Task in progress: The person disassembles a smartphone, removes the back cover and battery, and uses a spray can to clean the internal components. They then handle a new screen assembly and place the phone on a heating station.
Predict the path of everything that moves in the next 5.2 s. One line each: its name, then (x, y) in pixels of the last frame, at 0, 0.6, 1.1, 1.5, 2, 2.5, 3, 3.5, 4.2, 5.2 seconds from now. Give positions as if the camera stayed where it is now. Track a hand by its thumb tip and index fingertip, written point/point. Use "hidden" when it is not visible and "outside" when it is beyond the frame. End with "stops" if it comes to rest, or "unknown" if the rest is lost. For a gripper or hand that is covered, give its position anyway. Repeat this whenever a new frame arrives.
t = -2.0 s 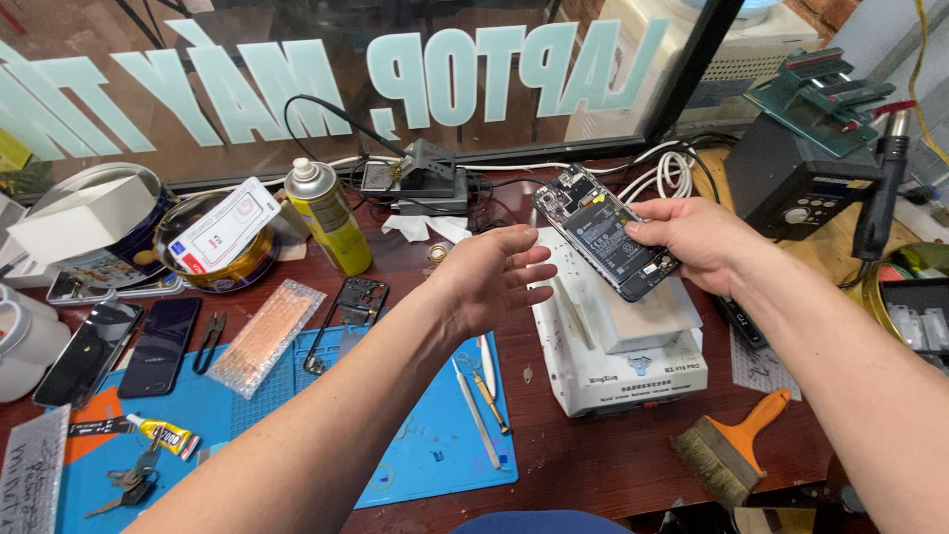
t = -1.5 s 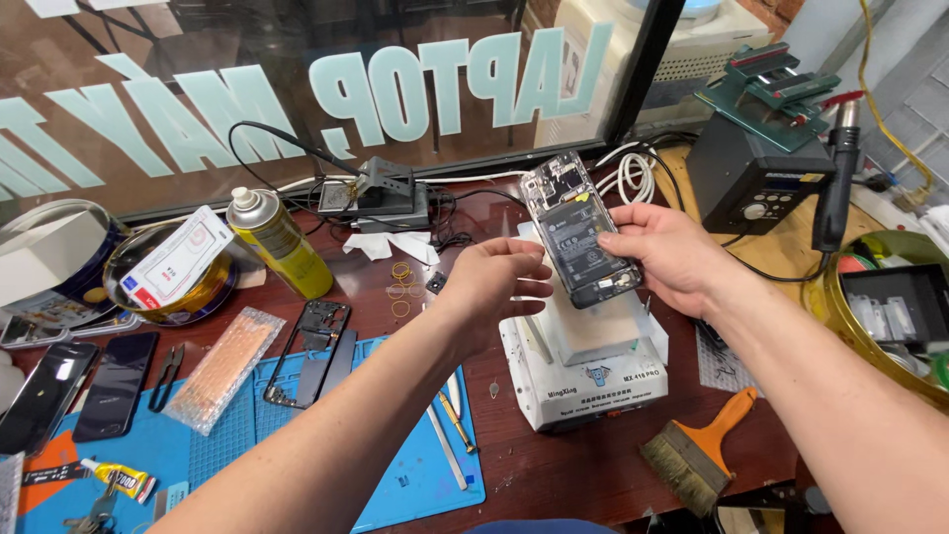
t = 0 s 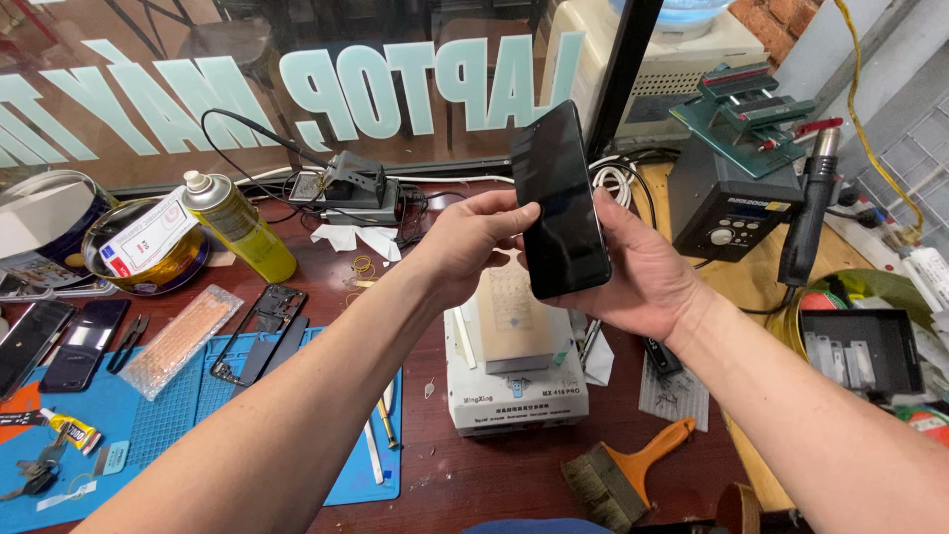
opened smartphone with exposed battery: (560, 200) (491, 268) (499, 277) (493, 282) (504, 285) (494, 285) stops
black electric screwdriver: (661, 356) (661, 356) (661, 356) (661, 356) (639, 320) stops
left hand: (532, 207)/(537, 205) (459, 319)/(453, 296) (473, 326)/(463, 294) (497, 335)/(469, 278) (486, 337)/(459, 278) (482, 335)/(459, 292) (483, 342)/(474, 286) (480, 338)/(472, 288) (474, 352)/(444, 320) (326, 393)/(321, 391)
right hand: (598, 189)/(538, 205) (477, 287)/(522, 254) (487, 287)/(535, 265) (600, 372)/(570, 388) (616, 337)/(646, 308) (476, 307)/(523, 264) (483, 301)/(520, 253) (484, 308)/(523, 258) (479, 312)/(525, 258) (480, 316)/(519, 260)

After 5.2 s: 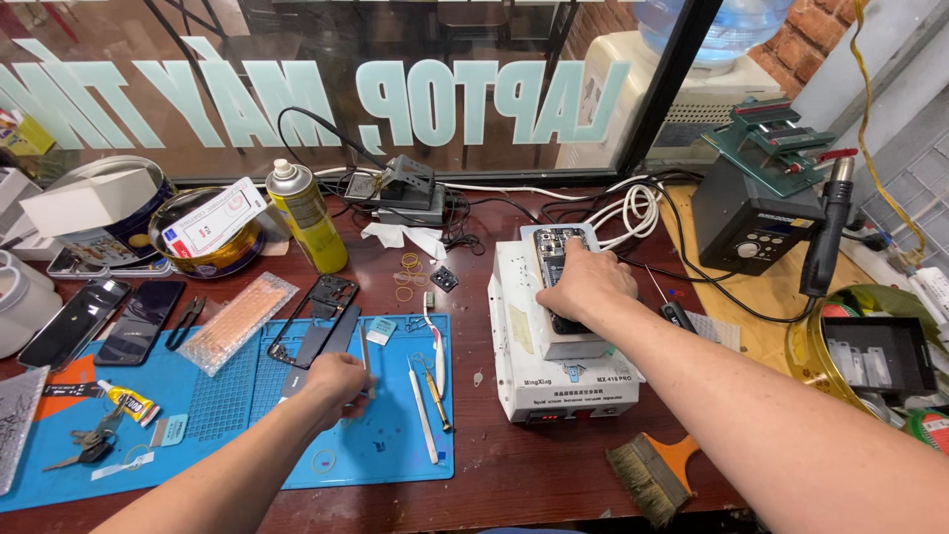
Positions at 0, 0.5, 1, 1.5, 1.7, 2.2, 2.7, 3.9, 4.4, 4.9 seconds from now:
opened smartphone with exposed battery: (560, 274) (555, 274) (543, 274) (545, 268) (544, 266) (556, 275) (569, 272) (529, 254) stops
copper-backed phone screen: (239, 320) (239, 320) (239, 320) (239, 320) (239, 320) (239, 320) (239, 320) (251, 298) (217, 257) (270, 244)
plain bubble wrap sleeve: (239, 322) (239, 322) (239, 322) (239, 322) (239, 322) (239, 322) (239, 322) (251, 298) (218, 257) (271, 244)
left hand: (374, 378)/(369, 376) (375, 391)/(366, 392) (405, 336)/(403, 331) (400, 319)/(404, 313) (399, 318)/(400, 312) (500, 316)/(493, 312) (514, 313)/(507, 319) (232, 338)/(212, 289) (154, 249)/(230, 269) (227, 300)/(191, 216)
right hand: (542, 303)/(576, 255) (538, 301)/(572, 257) (533, 302)/(570, 255) (532, 301)/(570, 252) (532, 300)/(570, 250) (535, 304)/(571, 255) (539, 291)/(575, 251) (350, 322)/(357, 314) (274, 208)/(278, 201) (334, 206)/(327, 205)

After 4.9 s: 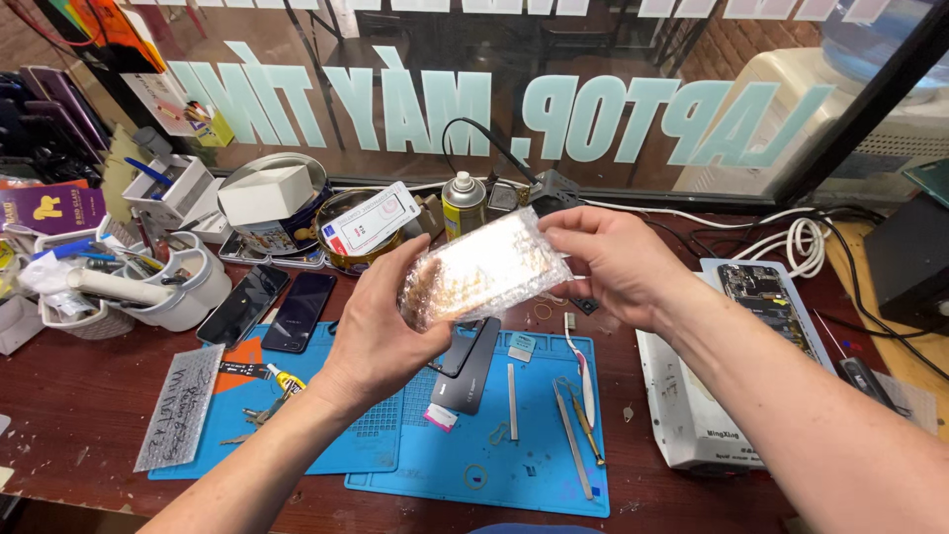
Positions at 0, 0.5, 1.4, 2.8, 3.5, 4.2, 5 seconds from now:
copper-backed phone screen: (483, 270) (488, 277) (543, 231) (542, 251) (503, 280) (469, 274) (384, 319)
plain bubble wrap sleeve: (483, 270) (489, 277) (445, 270) (479, 315) (459, 346) (471, 303) (367, 316)
left hand: (444, 324)/(422, 236) (445, 301)/(393, 206) (361, 275)/(377, 268) (433, 315)/(439, 283) (431, 313)/(458, 301) (389, 295)/(425, 300) (357, 335)/(366, 336)
right hand: (551, 237)/(537, 234) (552, 257)/(543, 266) (617, 198)/(600, 202) (605, 201)/(589, 212) (556, 222)/(545, 229) (523, 253)/(514, 242) (553, 297)/(542, 294)

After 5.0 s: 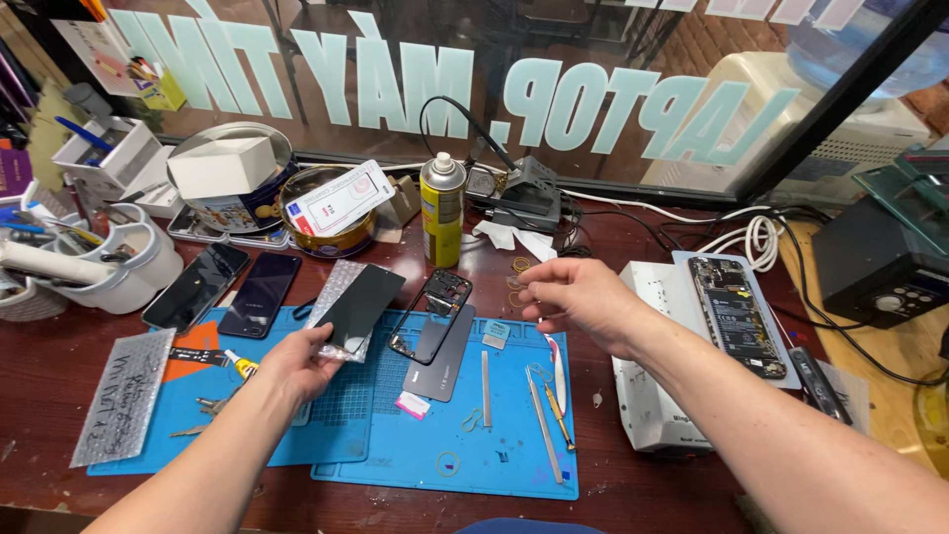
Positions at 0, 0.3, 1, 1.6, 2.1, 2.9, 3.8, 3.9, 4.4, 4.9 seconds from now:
copper-backed phone screen: (357, 307) (369, 302) (374, 294) (362, 316) stops
plain bubble wrap sleeve: (340, 304) (350, 297) (351, 281) (363, 321) stops
bubble wrap sleeve with handwriting: (126, 395) (126, 395) (126, 395) (126, 395) (139, 378) (380, 235) (549, 305) (575, 319) (596, 362) (573, 320)
black phone screen with dark grey back: hidden hidden hidden hidden hidden (413, 244) (532, 226) (527, 238) (536, 272) (504, 249)
left hand: (327, 324)/(337, 325) (342, 321)/(340, 320) (377, 337)/(351, 307) (318, 314)/(284, 305) (174, 401)/(90, 399) (369, 214)/(401, 246) (431, 251)/(464, 265) (465, 261)/(485, 270) (485, 298)/(493, 299) (456, 286)/(463, 290)
right hand: (535, 288)/(524, 284) (524, 304)/(513, 301) (518, 303)/(509, 301) (475, 299)/(468, 299) (423, 302)/(417, 306) (447, 245)/(455, 239) (612, 199)/(595, 206) (605, 203)/(587, 213) (604, 199)/(597, 228) (628, 193)/(590, 219)

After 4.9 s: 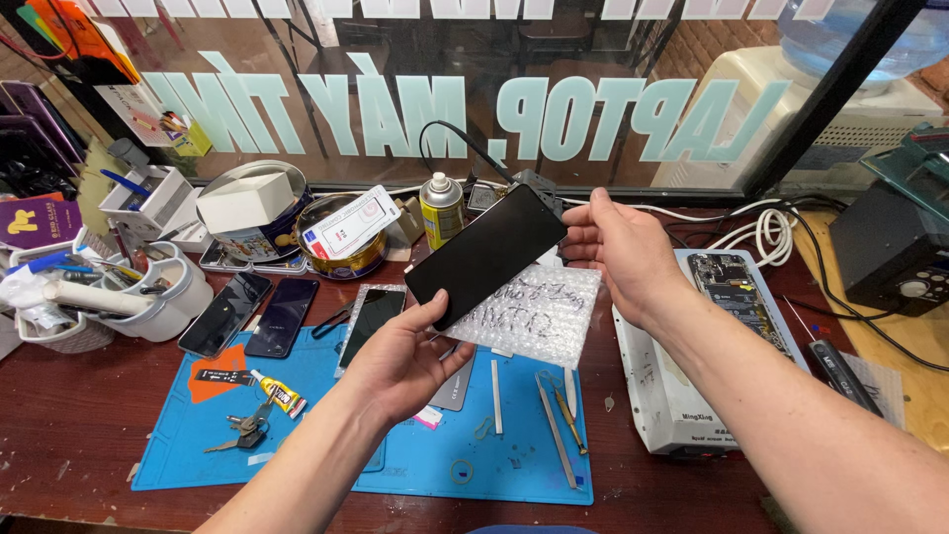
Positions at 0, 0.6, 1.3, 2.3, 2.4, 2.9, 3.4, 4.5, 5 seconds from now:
bubble wrap sleeve with handwriting: (531, 313) (528, 313) (463, 255) (490, 319) (490, 318) (488, 316) (388, 291) (350, 213) (344, 221)
black phone screen with dark grey back: (485, 255) (481, 260) (510, 263) (526, 257) (526, 257) (527, 261) (503, 276) (529, 273) (513, 276)
left hand: (440, 292)/(449, 296) (437, 296)/(449, 302) (460, 305)/(454, 267) (449, 309)/(460, 292) (448, 311)/(461, 294) (452, 311)/(461, 291) (340, 291)/(337, 287) (387, 237)/(370, 195) (399, 213)/(399, 208)
right hand: (599, 193)/(567, 220) (583, 200)/(554, 229) (541, 233)/(523, 242) (554, 238)/(536, 237) (555, 239)/(536, 237) (556, 240)/(538, 242) (528, 249)/(512, 253) (554, 252)/(539, 253) (532, 253)/(514, 257)

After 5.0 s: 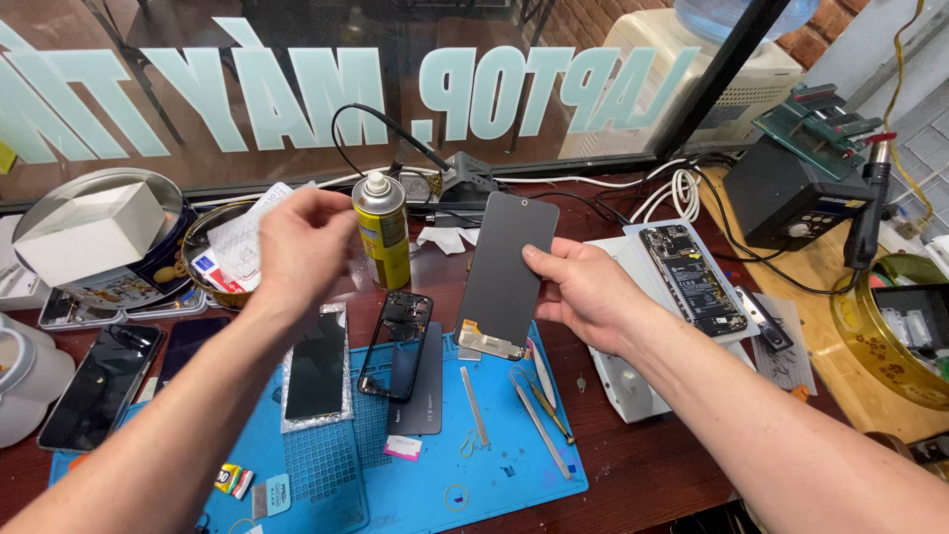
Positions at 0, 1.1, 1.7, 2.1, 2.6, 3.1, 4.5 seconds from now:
black phone screen with dark grey back: (509, 274) (809, 294) (635, 259) (462, 350) (504, 341) (496, 347) (531, 373)
left hand: (350, 218)/(346, 211) (640, 237)/(649, 231) (534, 244)/(539, 233) (429, 329)/(405, 329) (502, 358)/(453, 331) (503, 366)/(451, 345) (717, 349)/(668, 284)
right hand: (527, 247)/(505, 253) (711, 260)/(687, 271) (742, 243)/(708, 250) (694, 241)/(670, 249) (687, 240)/(667, 242) (709, 265)/(730, 230) (686, 288)/(697, 246)

